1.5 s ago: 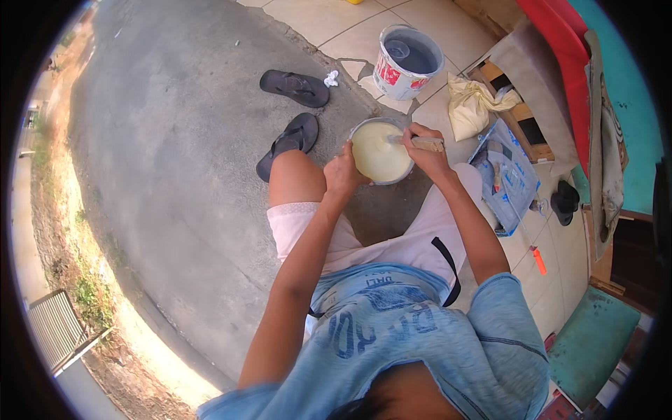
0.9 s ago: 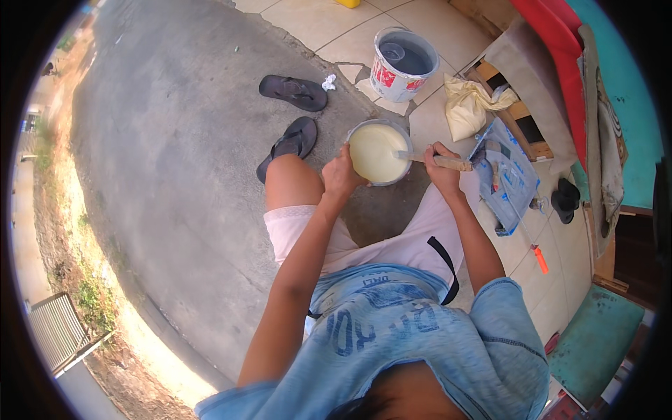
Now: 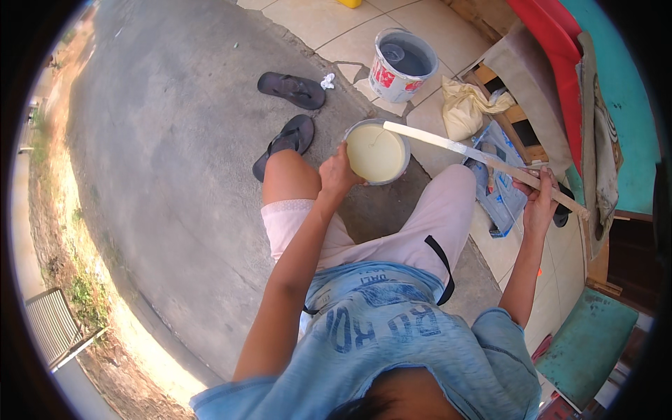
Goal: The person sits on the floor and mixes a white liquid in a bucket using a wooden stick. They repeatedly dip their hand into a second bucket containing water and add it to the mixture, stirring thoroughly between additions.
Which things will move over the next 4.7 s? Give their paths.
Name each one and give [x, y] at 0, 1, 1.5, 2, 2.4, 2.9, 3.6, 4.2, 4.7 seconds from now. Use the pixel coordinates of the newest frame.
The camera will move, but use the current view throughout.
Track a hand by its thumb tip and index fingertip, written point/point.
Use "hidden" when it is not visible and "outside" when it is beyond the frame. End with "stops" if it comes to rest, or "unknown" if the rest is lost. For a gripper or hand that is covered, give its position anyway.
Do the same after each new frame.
wooden stirring stick: [489, 161] [387, 148] [339, 145] [343, 160] [345, 158] [346, 163] [344, 157] stops
clear plastic cup: [392, 52] [392, 52] [392, 52] [392, 52] [392, 61] [402, 61] [403, 59] [403, 112] [395, 117]
left hand: [365, 183]/[344, 143] [363, 182]/[343, 137] [345, 155]/[341, 144] [350, 165]/[345, 152] [352, 162]/[345, 153] [349, 166]/[346, 156] [346, 164]/[343, 153] [351, 156]/[345, 149] [350, 157]/[343, 151]
right hand: [544, 167]/[531, 171] [375, 140]/[384, 144] [393, 109]/[397, 99] [396, 61]/[401, 60] [394, 68]/[399, 67] [401, 73]/[398, 66] [406, 65]/[409, 67] [410, 117]/[413, 117] [400, 140]/[404, 134]

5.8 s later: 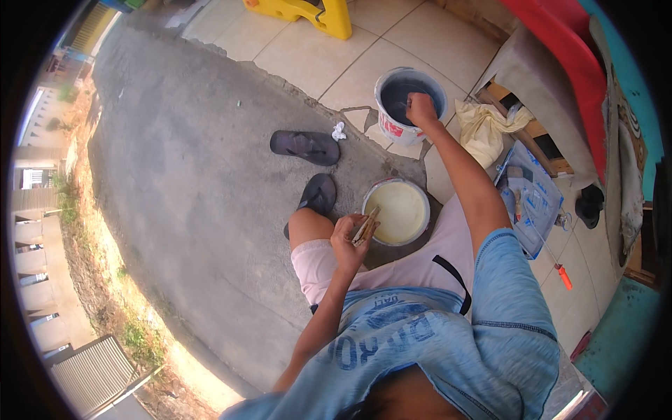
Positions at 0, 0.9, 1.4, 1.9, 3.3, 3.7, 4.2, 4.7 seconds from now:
wooden stirring stick: [368, 225] [367, 219] [363, 212] [374, 216] [410, 205] [435, 224] [437, 215] [426, 205]
clear plastic cup: [402, 110] [411, 185] [400, 207] [418, 117] hidden hidden hidden hidden
left hand: [370, 228]/[364, 222] [372, 223]/[366, 216] [372, 217]/[362, 209] [384, 221]/[371, 215] [426, 286]/[424, 271] [430, 274]/[429, 261] [421, 282]/[419, 269] [423, 270]/[418, 252]
right hand: [411, 108]/[407, 103] [424, 184]/[429, 183] [413, 220]/[415, 216] [430, 122]/[431, 125] [397, 201]/[401, 199] [422, 215]/[426, 221] [423, 208]/[429, 213] [419, 201]/[425, 205]

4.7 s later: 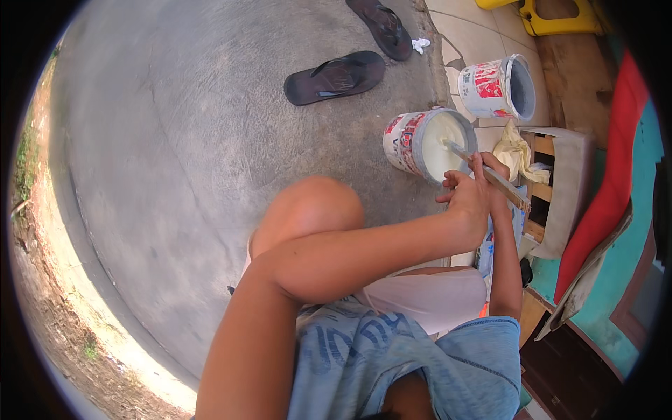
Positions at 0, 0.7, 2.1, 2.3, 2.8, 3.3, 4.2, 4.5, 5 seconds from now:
wooden stirring stick: [476, 165] [486, 181] [469, 166] [482, 183] [478, 182] [477, 182] [484, 178] [477, 161] [481, 162]
left hand: [456, 221]/[455, 200] [455, 219]/[451, 203] [451, 225]/[460, 201] [453, 217]/[457, 200] [454, 214]/[464, 185] [450, 213]/[465, 180] [450, 221]/[447, 209] stops
right hand: [475, 156]/[472, 164] [483, 168]/[478, 177] [471, 159]/[464, 164] [473, 170]/[468, 175] [470, 169]/[467, 176] [469, 170]/[467, 178] [484, 163]/[476, 170] [481, 153]/[474, 157] [483, 151]/[476, 155]

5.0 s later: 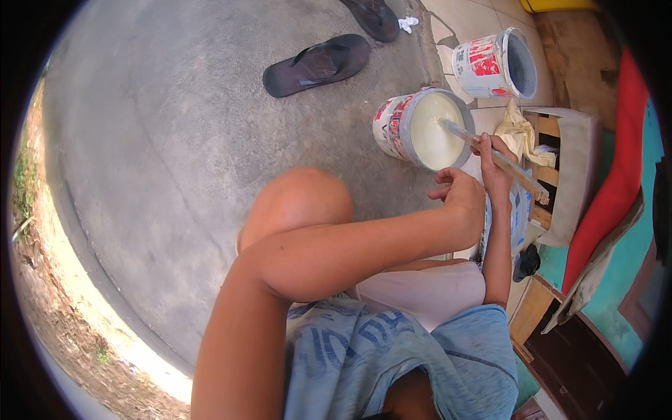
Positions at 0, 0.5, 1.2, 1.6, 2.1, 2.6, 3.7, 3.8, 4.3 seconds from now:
wooden stirring stick: [481, 147] [485, 153] [484, 181] [493, 158] [479, 132] [492, 138] [487, 144] stops
right hand: [483, 136]/[476, 140] [485, 141]/[478, 146] [479, 163]/[472, 170] [495, 146]/[488, 153] [473, 116]/[464, 125] [492, 124]/[482, 130] [486, 131]/[476, 136] stops

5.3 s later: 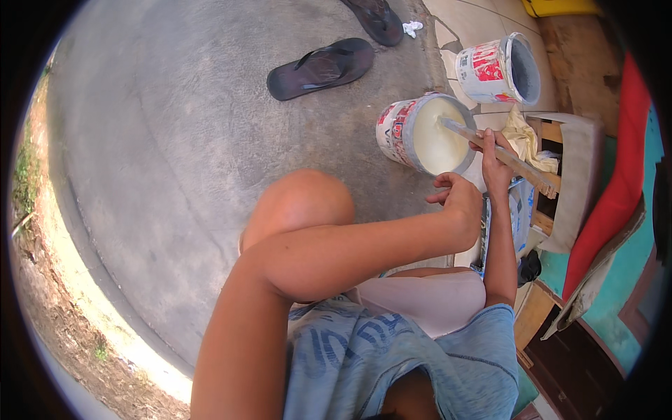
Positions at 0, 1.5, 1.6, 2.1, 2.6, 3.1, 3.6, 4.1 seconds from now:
wooden stirring stick: [487, 146] [471, 150] [470, 139] [491, 163] [489, 162] [488, 163] [489, 167] [542, 191]
right hand: [485, 133]/[476, 138] [460, 136]/[458, 144] [455, 124]/[454, 131] [484, 144]/[479, 155] [485, 144]/[478, 152] [484, 147]/[478, 156] [527, 185]/[516, 181] [588, 245]/[579, 240]

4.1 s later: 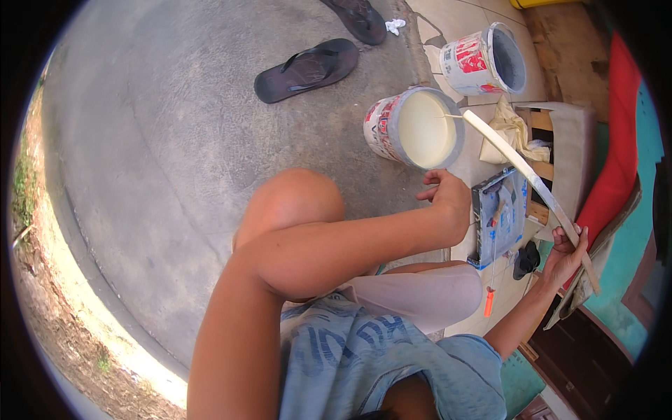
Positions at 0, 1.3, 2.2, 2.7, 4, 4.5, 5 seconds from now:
wooden stirring stick: [536, 181] [489, 180] [481, 143] [440, 71] [451, 87] [443, 91] [448, 102]
clear plastic cup: hidden hidden hidden hidden [490, 63] [508, 84] [471, 122]
left hand: [434, 218]/[432, 207] [358, 322]/[360, 311] [506, 135]/[499, 108] [468, 39]/[458, 56] [470, 29]/[459, 39] [464, 24]/[452, 28] [475, 29]/[461, 33]
right hand: [586, 232]/[576, 228] [494, 167]/[484, 173] [453, 133]/[454, 116] [488, 58]/[491, 59] [500, 69]/[498, 68] [519, 91]/[518, 90] [488, 127]/[489, 126]

